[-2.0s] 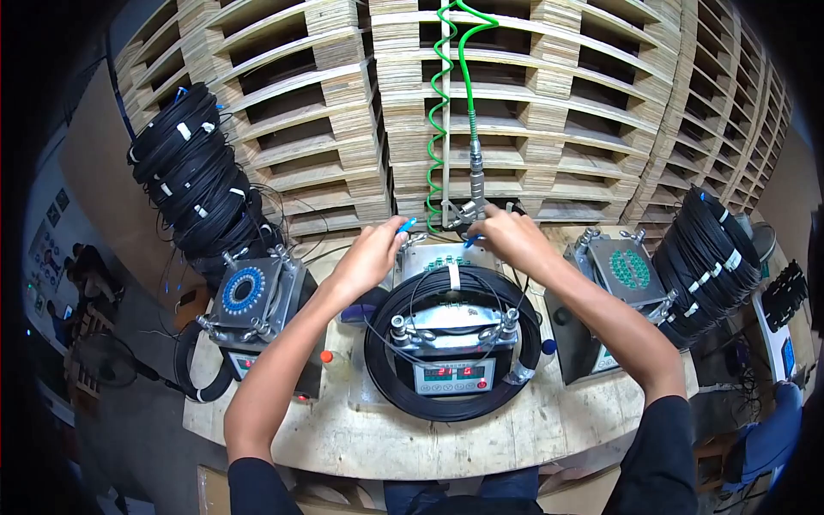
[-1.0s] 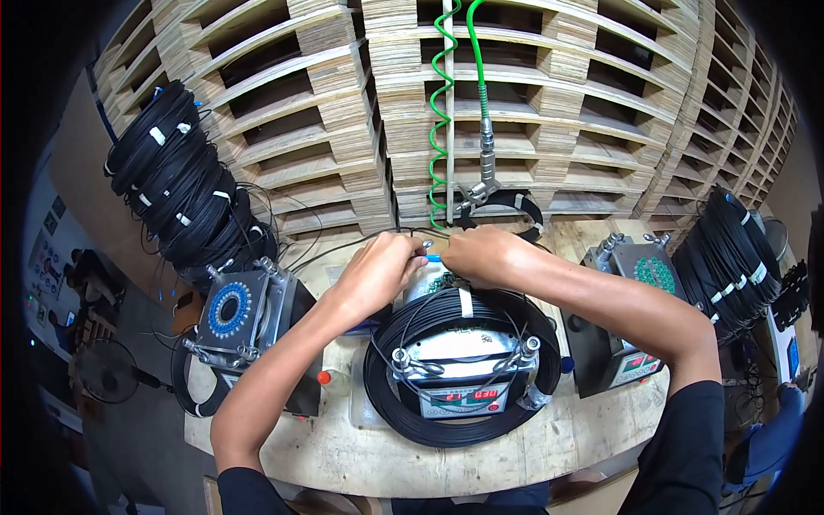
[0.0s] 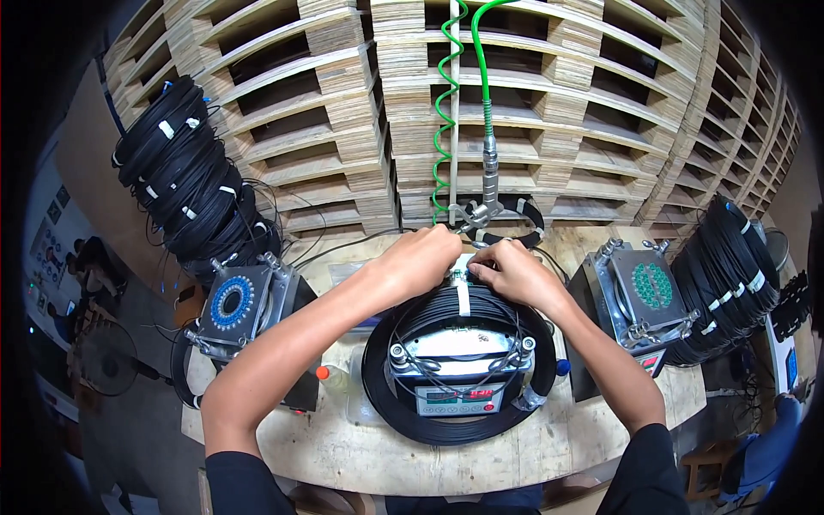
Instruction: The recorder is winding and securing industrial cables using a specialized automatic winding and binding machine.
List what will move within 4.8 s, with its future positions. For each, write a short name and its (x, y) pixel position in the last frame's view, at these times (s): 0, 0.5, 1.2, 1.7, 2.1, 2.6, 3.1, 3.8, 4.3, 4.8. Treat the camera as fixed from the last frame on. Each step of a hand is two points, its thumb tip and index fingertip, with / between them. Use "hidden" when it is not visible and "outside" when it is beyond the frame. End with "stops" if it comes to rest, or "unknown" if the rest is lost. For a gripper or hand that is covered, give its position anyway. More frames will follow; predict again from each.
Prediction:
left hand: (436, 267)/(438, 266) (464, 230)/(463, 238) (463, 242)/(465, 249) (448, 249)/(467, 250) (439, 257)/(468, 251) (434, 258)/(468, 249) (435, 256)/(470, 250) (414, 207)/(444, 222) (397, 225)/(401, 238) (384, 222)/(394, 234)
right hand: (474, 269)/(474, 261) (485, 240)/(486, 248) (491, 223)/(501, 236) (517, 227)/(509, 216) (520, 222)/(511, 219) (515, 227)/(508, 218) (510, 226)/(501, 218) (495, 259)/(525, 213) (494, 257)/(515, 212) (491, 254)/(511, 214)

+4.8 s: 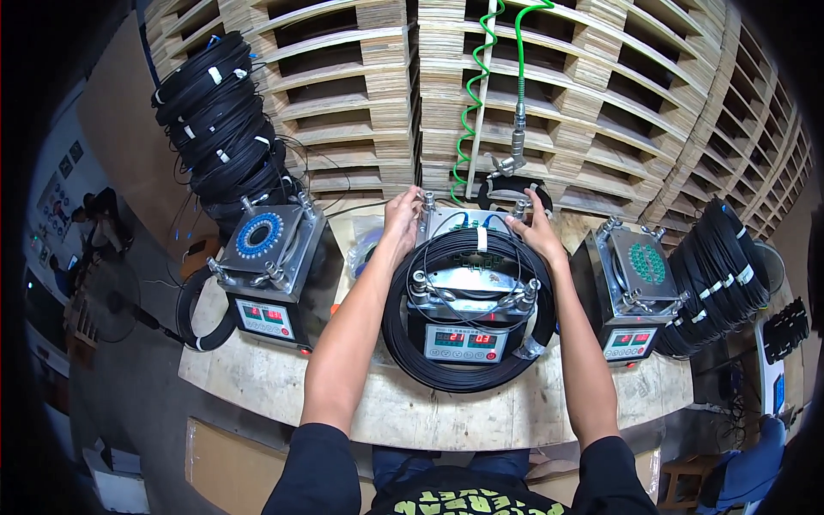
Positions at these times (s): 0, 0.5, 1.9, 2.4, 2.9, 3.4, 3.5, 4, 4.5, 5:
left hand: (412, 180)/(419, 192) (416, 192)/(421, 194) (396, 294)/(395, 289) (402, 296)/(385, 285) (403, 293)/(388, 292) stops
right hand: (505, 218)/(526, 187) (504, 216)/(525, 185) (544, 301)/(552, 281) (542, 302)/(552, 282) (519, 305)/(546, 283) (524, 311)/(547, 284) (534, 310)/(550, 290) (537, 306)/(549, 306) (547, 308)/(555, 307) (519, 339)/(552, 320)

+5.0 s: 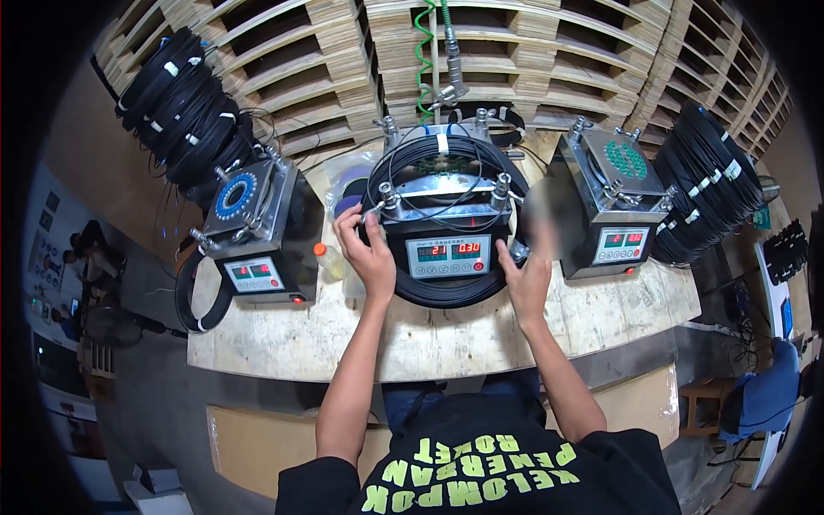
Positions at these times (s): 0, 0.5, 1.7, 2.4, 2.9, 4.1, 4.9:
left hand: (371, 216)/(364, 219) (373, 215)/(366, 221) (343, 199)/(366, 199) (359, 210)/(355, 229) (346, 229)/(345, 232) (382, 122)/(371, 122) (383, 107)/(384, 119)
right hand: (501, 244)/(531, 219) (476, 268)/(513, 224) (536, 168)/(511, 182) (523, 207)/(533, 200) (527, 189)/(534, 201) (490, 111)/(493, 104) (490, 101)/(487, 111)

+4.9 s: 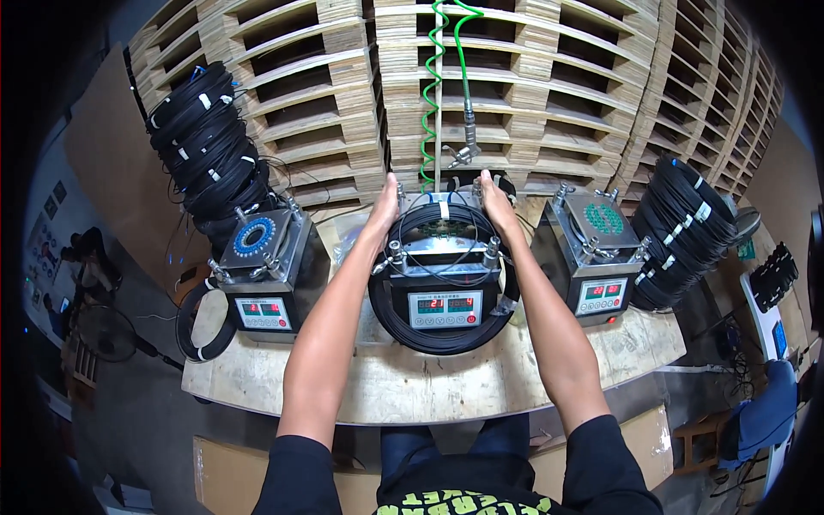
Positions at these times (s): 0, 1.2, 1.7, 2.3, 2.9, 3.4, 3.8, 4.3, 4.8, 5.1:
left hand: (394, 174)/(393, 184) (401, 184)/(386, 190) (412, 188)/(387, 192) (410, 190)/(395, 191) (402, 202)/(388, 196) (397, 193)/(377, 197) (398, 184)/(390, 190) (401, 186)/(385, 191) stops

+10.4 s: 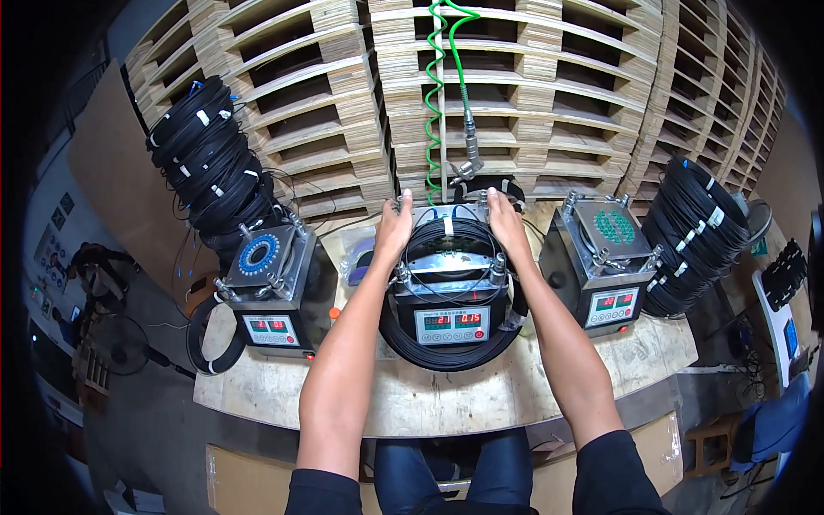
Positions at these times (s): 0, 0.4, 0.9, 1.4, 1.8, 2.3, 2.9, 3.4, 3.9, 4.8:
left hand: (410, 191)/(389, 201) (410, 195)/(389, 201) (413, 195)/(398, 205) (411, 193)/(393, 203) (410, 191)/(396, 202) (412, 193)/(400, 205) (410, 200)/(398, 210) (409, 203)/(395, 202) stops

